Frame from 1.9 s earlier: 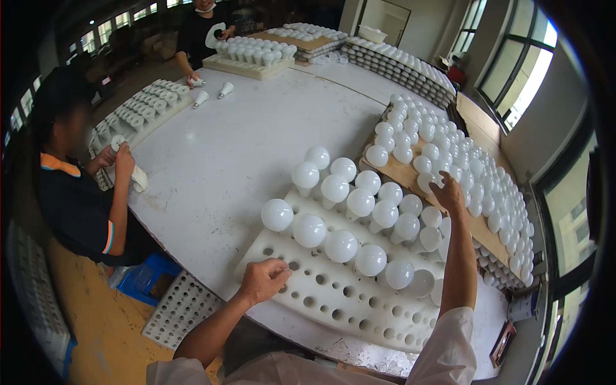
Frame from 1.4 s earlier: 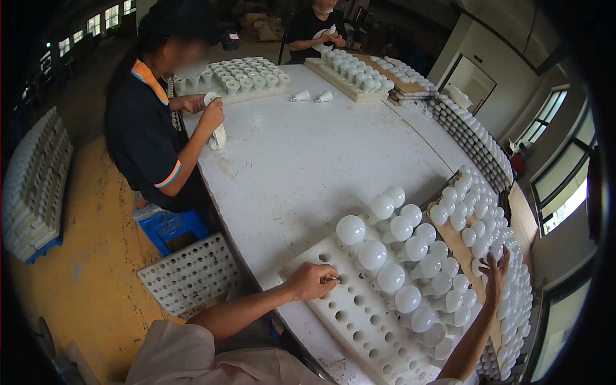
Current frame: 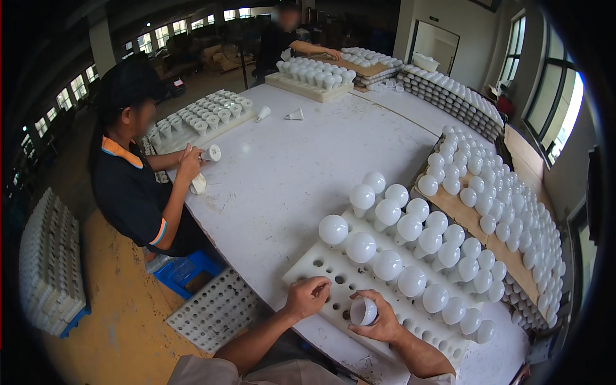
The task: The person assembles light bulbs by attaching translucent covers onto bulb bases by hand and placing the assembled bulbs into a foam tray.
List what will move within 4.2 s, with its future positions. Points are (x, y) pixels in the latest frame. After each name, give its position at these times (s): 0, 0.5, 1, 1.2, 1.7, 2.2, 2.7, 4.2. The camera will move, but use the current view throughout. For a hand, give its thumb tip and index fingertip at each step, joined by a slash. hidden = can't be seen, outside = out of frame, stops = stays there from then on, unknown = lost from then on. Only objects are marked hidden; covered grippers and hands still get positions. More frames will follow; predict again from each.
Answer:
translucent bulb cover: (363, 311) (365, 312) (359, 313) (358, 320) (368, 303) (368, 309) (362, 310) (363, 324)
white bulb base: (212, 153) (212, 153) (212, 153) (314, 170) (292, 201) (333, 302) (343, 308) (358, 315)
left hand: (329, 285)/(327, 282) (274, 248)/(276, 235) (297, 194)/(295, 173) (308, 190)/(301, 175) (288, 212)/(286, 205) (329, 322)/(336, 297) (331, 327)/(337, 303) (362, 326)/(350, 319)
right hand: (349, 331)/(358, 293) (351, 331)/(359, 295) (345, 330)/(353, 296) (344, 335)/(352, 299) (355, 326)/(362, 288) (354, 330)/(364, 290) (349, 332)/(356, 292) (350, 328)/(354, 310)

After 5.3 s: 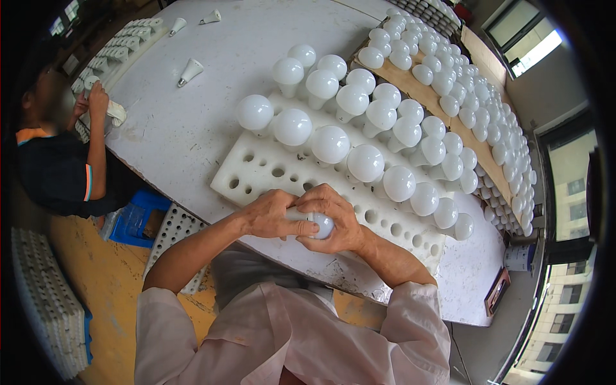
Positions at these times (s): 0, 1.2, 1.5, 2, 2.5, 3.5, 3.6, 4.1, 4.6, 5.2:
translucent bulb cover: (319, 224) (318, 195) (308, 206) (230, 140) (239, 142) stops
white bulb base: (294, 216) (293, 210) (286, 207) hidden hidden (254, 158) (254, 158) hidden hidden hidden
translucent bulb cover: (449, 106) (449, 106) (449, 106) (449, 106) (449, 106) (449, 106) (449, 106) (449, 106) (446, 107) (441, 146)
white bulb base: (191, 71) (191, 71) (191, 71) (191, 71) (191, 71) (168, 76) (174, 83) (194, 164) (191, 170) (232, 209)
left hand: (314, 233)/(298, 221) (301, 197)/(307, 211) (303, 231)/(310, 197) (245, 156)/(224, 129) (218, 141)/(211, 127) (170, 87)/(161, 95) (174, 96)/(166, 100) (194, 180)/(176, 155) (199, 184)/(186, 161) (254, 237)/(256, 201)
right hand: (304, 231)/(302, 211) (305, 221)/(314, 167) (306, 229)/(310, 182) (304, 237)/(288, 200) (305, 236)/(289, 225) (295, 242)/(285, 223) (295, 240)/(285, 221) (379, 172)/(381, 143) (439, 113)/(453, 101) (446, 173)/(442, 115)

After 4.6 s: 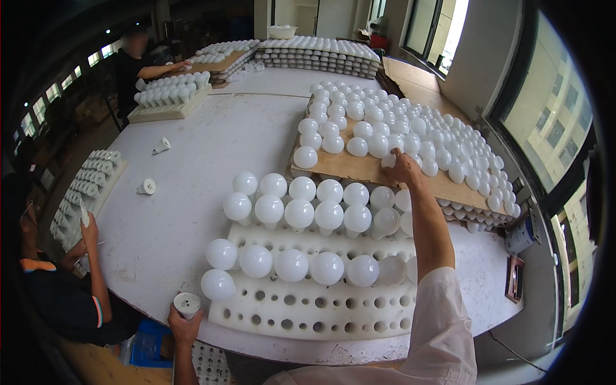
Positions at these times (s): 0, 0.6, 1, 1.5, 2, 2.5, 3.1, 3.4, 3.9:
translucent bulb cover: (390, 162) (382, 229) (328, 311) (320, 321) (318, 321) (317, 320) (318, 312) (314, 318) (310, 322)
white bulb base: (187, 306) (213, 360) (245, 370) (267, 341) (265, 340) (270, 336) (255, 347) (259, 345) (263, 348)
left hand: (198, 312)/(180, 294) (255, 352)/(247, 324) (299, 350)/(292, 322) (313, 312)/(286, 291) (306, 312)/(285, 293) (308, 311)/(286, 292) (295, 336)/(287, 309) (294, 340)/(289, 310) (297, 342)/(291, 317)
right hand: (385, 171)/(394, 152) (391, 255)/(376, 196) (343, 330)/(314, 290) (327, 327)/(304, 295) (318, 332)/(303, 304) (312, 334)/(304, 304) (320, 334)/(307, 290) (317, 340)/(301, 301) (310, 347)/(294, 304)

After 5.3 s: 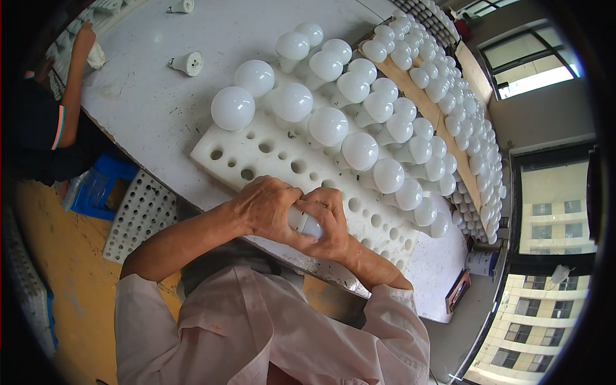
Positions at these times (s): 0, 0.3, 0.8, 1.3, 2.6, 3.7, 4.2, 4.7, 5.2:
translucent bulb cover: (311, 224) (309, 223) (318, 203) (289, 140) (273, 131) stops
white bulb base: (295, 218) (293, 220) (299, 202) (268, 143) hidden hidden hidden hidden hidden
translucent bulb cover: hidden hidden hidden hidden hidden (426, 104) (321, 200) (305, 213) (293, 222)
white bulb base: (188, 64) (188, 64) (188, 64) (188, 64) (168, 55) (161, 143) (266, 205) (272, 214) (269, 220)
left hand: (307, 237)/(287, 207) (313, 239)/(293, 211) (312, 226)/(296, 189) (250, 187)/(247, 174) (161, 71)/(151, 68) (180, 168)/(175, 146) (275, 238)/(278, 196) (273, 239)/(273, 207) (281, 246)/(271, 208)
right hand: (294, 230)/(300, 207) (298, 226)/(300, 210) (297, 226)/(326, 172) (288, 165)/(292, 120) (345, 147)/(353, 120) (431, 128)/(419, 80) (311, 234)/(314, 174) (294, 245)/(291, 185) (280, 248)/(279, 194)

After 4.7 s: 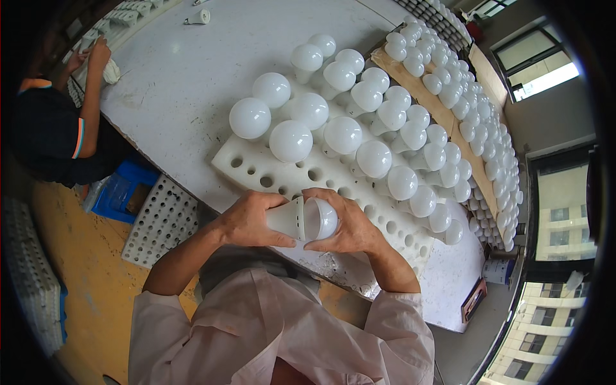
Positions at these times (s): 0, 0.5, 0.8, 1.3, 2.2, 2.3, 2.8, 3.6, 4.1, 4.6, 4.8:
translucent bulb cover: (321, 219) (309, 228) (313, 237) (317, 251) (328, 211) (352, 194) (328, 167) stops
white bulb base: (288, 218) (283, 226) (285, 239) (279, 251) (275, 220) (303, 199) hidden hidden hidden hidden hidden
translucent bulb cover: hidden hidden hidden hidden hidden hidden hidden (414, 63) (408, 61) (423, 65) (448, 74)
white bulb base: hidden (90, 48) (90, 48) (90, 48) (90, 48) (90, 48) (90, 48) (90, 48) (225, 28) (179, 81) (151, 125)
left hand: (289, 244)/(290, 213) (297, 251)/(289, 215) (306, 253)/(295, 223) (316, 260)/(290, 241) (287, 203)/(300, 226) (288, 213)/(293, 225) (266, 220)/(266, 214) (212, 89)/(199, 68) (219, 53)/(208, 47) (182, 115)/(184, 107) (170, 156)/(172, 139)
right hand: (310, 250)/(308, 193) (296, 253)/(296, 201) (294, 244)/(292, 215) (305, 251)/(300, 243) (318, 230)/(335, 190) (332, 211)/(353, 176) (356, 170)/(367, 143) (404, 70)/(413, 53) (399, 68)/(410, 54) (415, 71)/(431, 59) (449, 72)/(455, 63)

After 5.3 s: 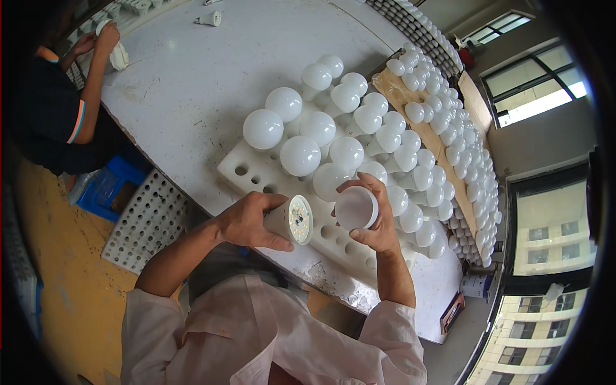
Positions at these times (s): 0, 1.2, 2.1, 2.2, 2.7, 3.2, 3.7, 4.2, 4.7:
translucent bulb cover: (356, 208) (310, 245) (304, 235) (286, 207) (240, 163) stops
white bulb base: (291, 219) (289, 242) (279, 235) (255, 210) hidden hidden hidden (243, 173) (243, 173)
translucent bulb cover: (415, 112) (415, 112) (415, 112) (415, 112) (415, 112) (415, 112) (415, 112) (478, 177) (413, 285)
left hand: (287, 251)/(297, 214) (294, 265)/(288, 238) (272, 243)/(282, 240) (258, 238)/(270, 234) (225, 206)/(213, 182) (238, 205)/(233, 171) (234, 201)/(226, 173) (231, 198)/(221, 175) (233, 191)/(222, 168)
right hand: (353, 234)/(361, 180) (294, 261)/(299, 217) (284, 251)/(291, 217) (274, 226)/(276, 190) (258, 197)/(242, 159) (414, 125)/(425, 109) (407, 118)/(417, 103) (459, 178)/(490, 167) (421, 289)/(417, 282)

